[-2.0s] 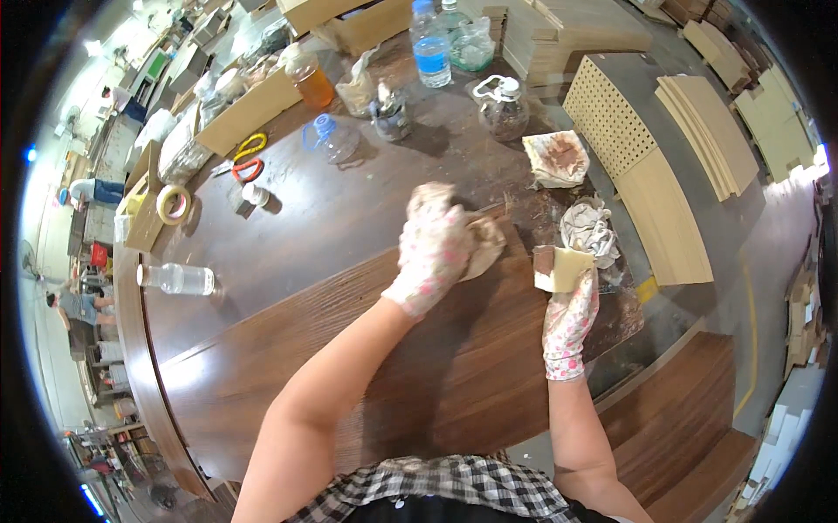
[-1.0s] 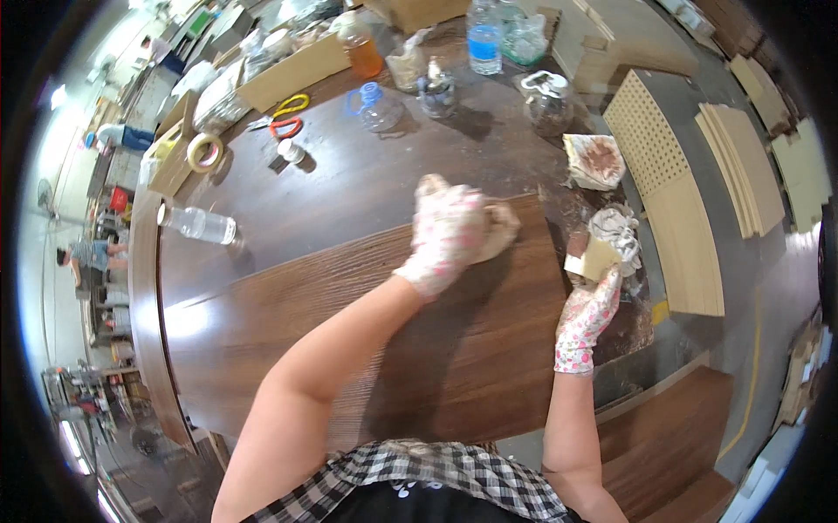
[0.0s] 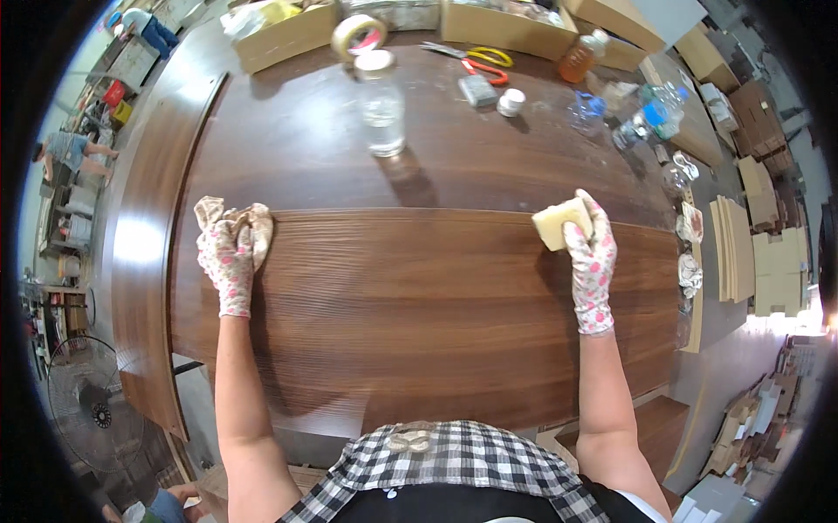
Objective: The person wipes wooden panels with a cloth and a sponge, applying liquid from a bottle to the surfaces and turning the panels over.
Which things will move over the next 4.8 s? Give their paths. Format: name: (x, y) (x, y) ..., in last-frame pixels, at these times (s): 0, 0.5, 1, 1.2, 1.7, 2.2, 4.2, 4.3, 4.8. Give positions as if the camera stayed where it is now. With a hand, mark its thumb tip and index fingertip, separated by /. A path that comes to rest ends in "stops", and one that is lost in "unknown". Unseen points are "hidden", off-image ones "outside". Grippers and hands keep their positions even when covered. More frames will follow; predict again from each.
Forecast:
stained beige cloth: (244, 226) (297, 312) (338, 353) (338, 360) (342, 357) (326, 355) (466, 292) (465, 290) (580, 207)
yellow sponge: (560, 222) (299, 187) (235, 201) (221, 202) (361, 197) (378, 202) (672, 224) (667, 221) (671, 275)
left hand: (243, 228)/(234, 218) (293, 316)/(285, 301) (340, 360)/(334, 353) (339, 364)/(334, 356) (337, 371)/(343, 349) (327, 367)/(311, 359) (465, 279)/(462, 272) (463, 277)/(461, 270) (586, 192)/(575, 167)
right hand: (566, 226)/(581, 195) (303, 189)/(308, 146) (233, 208)/(229, 172) (220, 209)/(220, 170) (345, 199)/(366, 158) (369, 209)/(385, 169) (675, 216)/(670, 203) (671, 219)/(672, 204) (672, 278)/(686, 265)

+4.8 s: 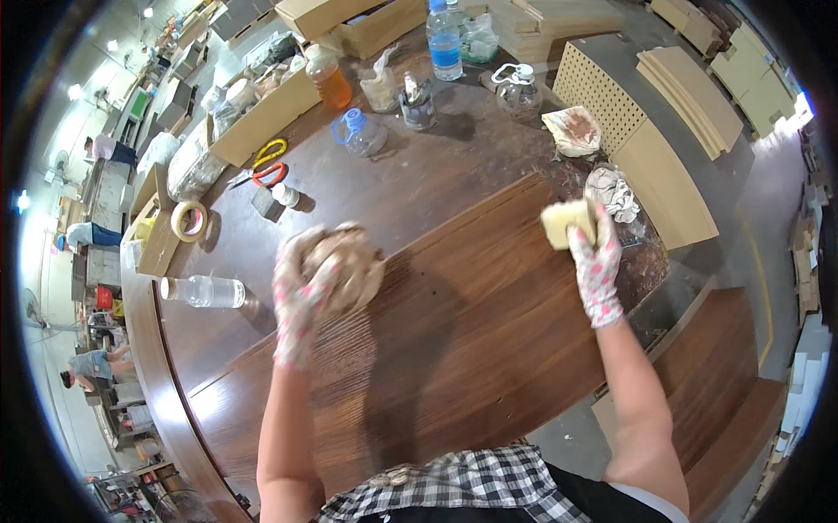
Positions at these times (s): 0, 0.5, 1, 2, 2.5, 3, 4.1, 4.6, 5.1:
stained beige cloth: (347, 268) (522, 187) (535, 191) (225, 373) (165, 400) (202, 391) (204, 372) (198, 389) (433, 270)
yellow sponge: (568, 222) (567, 233) (596, 232) (601, 226) (603, 221) (640, 209) (656, 213) (644, 214) (622, 232)
left hand: (334, 256)/(322, 234) (522, 169)/(511, 167) (534, 176)/(517, 176) (218, 360)/(215, 365) (155, 407)/(158, 401) (185, 399)/(189, 396) (197, 378)/(198, 369) (208, 388)/(196, 376) (435, 324)/(442, 298)
right hand: (569, 227)/(587, 192) (571, 237)/(590, 206) (606, 233)/(616, 209) (615, 231)/(616, 211) (607, 218)/(619, 198) (632, 214)/(643, 200) (660, 224)/(666, 207) (644, 231)/(650, 208) (630, 254)/(633, 234)

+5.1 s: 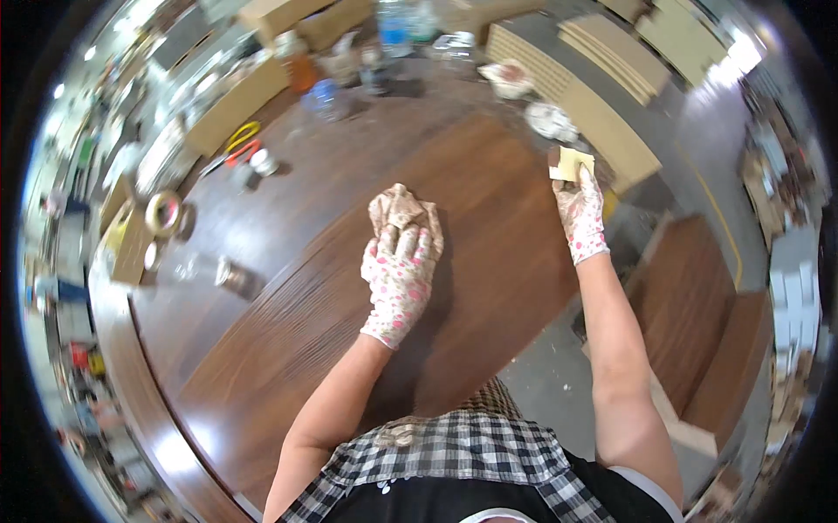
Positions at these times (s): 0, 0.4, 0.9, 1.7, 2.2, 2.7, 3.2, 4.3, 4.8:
stained beige cloth: (403, 216) (509, 365) (397, 262) (376, 425) (208, 501) (200, 457) (193, 462) (194, 508) outside
yellow sponge: (570, 165) (602, 311) (590, 311) (581, 227) (537, 145) (547, 109) (558, 80) (672, 155) (651, 170)
dark brown wooden panel: (393, 301) (417, 293) (397, 305) (353, 343) (342, 351) (372, 352) (357, 362) (346, 385) (358, 349)
left hand: (412, 272)/(416, 242) (482, 367)/(505, 359) (385, 273)/(384, 250) (371, 449)/(367, 432) (202, 500)/(193, 494) (202, 464)/(193, 454) (195, 465)/(188, 456) (206, 491)/(204, 481) (200, 519)/(185, 518)
right hand: (582, 180)/(580, 167) (600, 318)/(624, 297) (583, 317)/(616, 295) (600, 235)/(581, 216) (542, 155)/(533, 145) (543, 119)/(560, 120) (566, 84)/(550, 89) (686, 177)/(657, 145) (667, 182)/(651, 175)

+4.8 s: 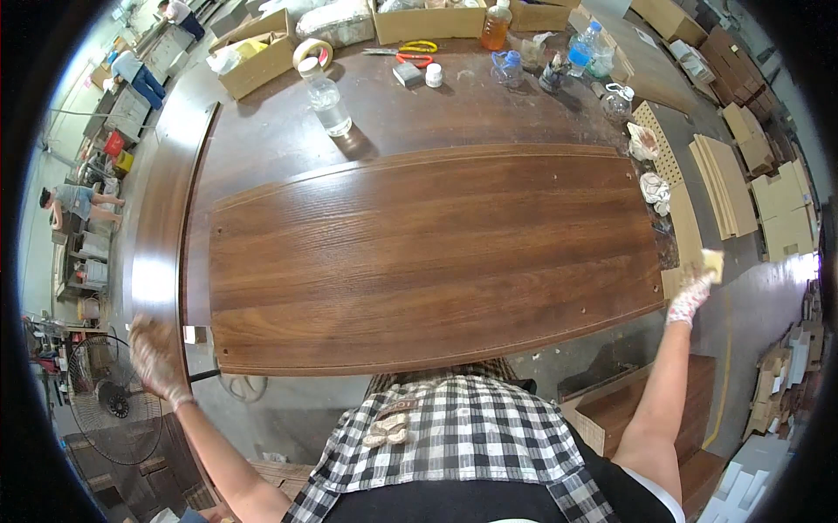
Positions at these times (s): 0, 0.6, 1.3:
stained beige cloth: (148, 337) (576, 249) (617, 264)
yellow sponge: (711, 264) (675, 251) (681, 276)
dark brown wooden panel: (426, 261) (421, 262) (473, 262)
left hand: (166, 328)/(152, 319) (578, 251)/(578, 232) (624, 279)/(629, 265)
right hand: (718, 277)/(709, 269) (677, 258)/(676, 262) (680, 280)/(675, 272)

